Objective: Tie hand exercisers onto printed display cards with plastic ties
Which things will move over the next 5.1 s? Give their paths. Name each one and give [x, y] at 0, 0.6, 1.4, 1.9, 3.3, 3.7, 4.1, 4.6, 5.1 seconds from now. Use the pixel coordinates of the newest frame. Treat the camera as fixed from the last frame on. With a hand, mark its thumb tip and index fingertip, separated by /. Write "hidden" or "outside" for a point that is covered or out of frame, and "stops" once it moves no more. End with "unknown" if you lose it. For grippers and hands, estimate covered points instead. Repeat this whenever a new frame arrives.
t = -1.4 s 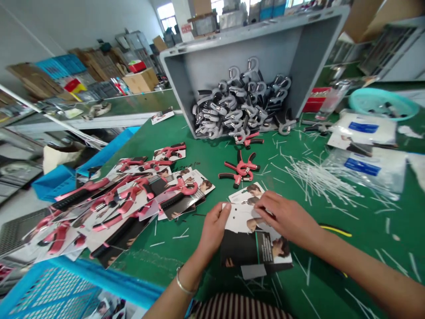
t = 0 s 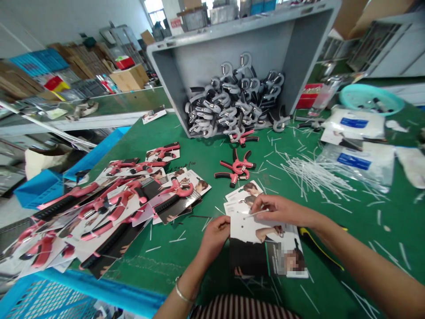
printed display card: [264, 245] [256, 240] [250, 244] [251, 247] [241, 213] [244, 215] [246, 222] stops
pink and black hand exerciser: [241, 161] [241, 161] [241, 161] [241, 161] [241, 162] [239, 182] [237, 209] [239, 219] [240, 219]
white plastic tie: [256, 214] [252, 198] [235, 213] [234, 217] [243, 226] [241, 235] hidden hidden hidden
left hand: [239, 226]/[238, 227] [232, 219]/[239, 214] [225, 229]/[229, 222] [228, 229]/[235, 227] [231, 231]/[227, 222] [227, 237]/[224, 223] [227, 209]/[223, 191] [231, 207]/[239, 202] [243, 212]/[246, 211]
right hand: [257, 218]/[253, 216] [246, 206]/[244, 203] [239, 210]/[235, 212] [241, 213]/[235, 215] [249, 162]/[237, 162] unknown

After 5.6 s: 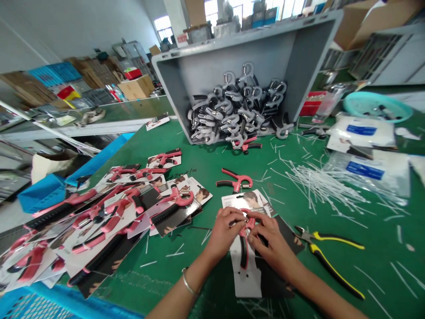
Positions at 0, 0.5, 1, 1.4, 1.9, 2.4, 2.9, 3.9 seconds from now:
printed display card: [251, 236] [251, 234] [250, 234] [250, 233] [250, 232] [249, 233] [247, 225] [247, 231]
pink and black hand exerciser: [246, 233] [246, 232] [246, 232] [246, 231] [245, 230] [244, 230] [246, 221] [238, 230]
left hand: [247, 222]/[250, 221] [247, 223]/[251, 225] [246, 224]/[250, 224] [246, 223]/[250, 223] [245, 223]/[249, 222] [243, 221]/[248, 224] [251, 246]/[255, 249] [223, 249]/[227, 240]
right hand: [250, 234]/[252, 242] [249, 232]/[249, 238] [249, 232]/[249, 240] [248, 232]/[249, 239] [248, 232]/[249, 240] [247, 227]/[248, 233] [250, 223]/[247, 217] [243, 252]/[242, 255]

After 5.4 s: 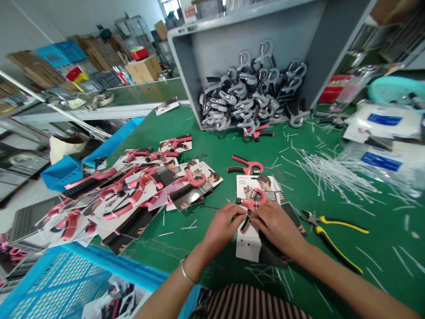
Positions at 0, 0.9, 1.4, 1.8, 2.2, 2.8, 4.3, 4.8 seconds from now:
printed display card: [258, 206] [264, 190] [264, 192] [265, 192] [254, 209] [260, 211] hidden [239, 184]
pink and black hand exerciser: [252, 206] [261, 190] [262, 190] [261, 192] [252, 207] [260, 210] hidden [239, 184]
yellow and black cutting pliers: [331, 231] [331, 231] [331, 231] [331, 231] [327, 231] [298, 228] [267, 220] [268, 226]
left hand: [246, 215]/[249, 217] [247, 203]/[247, 209] [252, 209]/[254, 207] [246, 206]/[247, 200] [240, 208]/[240, 203] [257, 216]/[250, 205] unknown
right hand: [252, 217]/[254, 220] [254, 205]/[255, 207] [256, 208]/[257, 209] [256, 210]/[252, 214] [323, 247]/[329, 214] [302, 237]/[292, 219] [268, 224]/[265, 205] [265, 225]/[261, 214]

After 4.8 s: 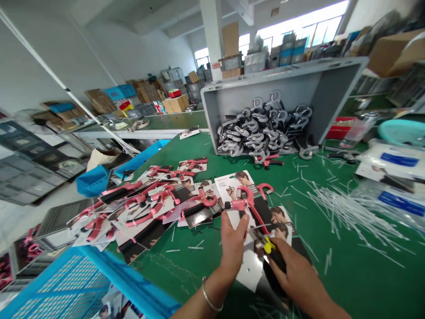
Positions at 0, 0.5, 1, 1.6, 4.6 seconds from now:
printed display card: [244, 206] [202, 183] hidden hidden hidden
printed display card: [264, 255] [264, 255] [269, 252] [279, 249] [250, 238]
pink and black hand exerciser: [244, 206] [203, 183] hidden hidden hidden
yellow and black cutting pliers: [272, 254] [283, 268] [333, 239] [340, 247] [340, 247]
white plastic tie: hidden hidden hidden [318, 196] [253, 233]
left hand: [242, 212]/[233, 202] [201, 191]/[199, 188] [252, 251]/[243, 228] [259, 229]/[256, 231] [244, 241]/[241, 239]
right hand: [269, 252]/[264, 240] [276, 268]/[275, 270] [326, 234]/[329, 225] [322, 202]/[322, 204] [254, 233]/[251, 234]

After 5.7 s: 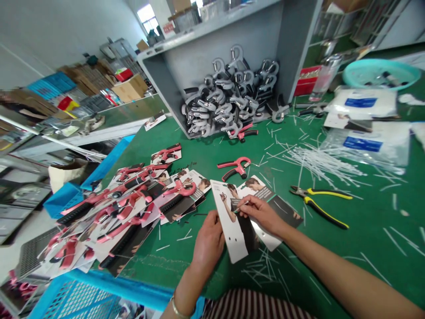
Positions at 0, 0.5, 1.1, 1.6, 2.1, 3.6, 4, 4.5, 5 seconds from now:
printed display card: [236, 220] [235, 221] [232, 218] [227, 217] [242, 207] [255, 225] [257, 225] [264, 234] [263, 236]
white plastic tie: [239, 206] [237, 213] [234, 220] hidden hidden hidden hidden hidden hidden
white plastic tie: hidden hidden hidden hidden [290, 170] [256, 201] [245, 199] [247, 202] [244, 204]
left hand: [230, 228]/[236, 220] [232, 228]/[233, 224] [223, 217]/[225, 206] [219, 213]/[219, 207] [232, 208]/[233, 200] [236, 211]/[236, 205] [235, 202]/[237, 201] [235, 219]/[235, 215] [234, 242]/[243, 242]
right hand: [242, 207]/[239, 207] [242, 213]/[237, 214] [236, 217]/[237, 219] [266, 196]/[262, 196] [295, 174]/[297, 177] [256, 204]/[253, 202] [243, 202]/[242, 204] [245, 205]/[244, 206] [244, 205]/[244, 208]

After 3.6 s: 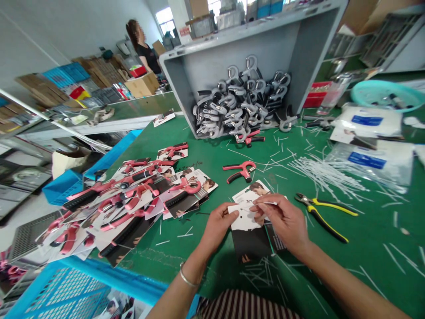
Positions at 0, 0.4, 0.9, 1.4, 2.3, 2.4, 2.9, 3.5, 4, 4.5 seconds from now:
printed display card: [259, 228] [261, 228] [267, 238] [267, 239] [265, 230] [263, 234] [261, 241] [263, 245] [252, 213] [255, 202]
pink and black hand exerciser: [240, 171] [240, 171] [240, 171] [240, 171] [240, 171] [240, 171] [240, 171] [240, 171] [238, 171] [239, 153]
white plastic tie: [263, 204] [251, 201] [252, 205] [249, 207] [248, 201] [247, 206] [242, 213] [245, 220] [252, 232] [261, 217]
left hand: [241, 212]/[240, 207] [242, 204]/[243, 203] [239, 221]/[238, 217] [237, 243]/[245, 243] [241, 221]/[243, 219] [239, 220]/[241, 218] [238, 223]/[237, 219] [233, 216]/[230, 210] [235, 222]/[234, 224] [244, 215]/[243, 221]
right hand: [263, 207]/[259, 205] [249, 204]/[247, 206] [250, 207]/[249, 209] [249, 208]/[248, 211] [254, 202]/[248, 203] [252, 205]/[247, 208] [249, 210]/[244, 213] [241, 227]/[243, 226] [243, 171]/[241, 171] [242, 149]/[244, 147]

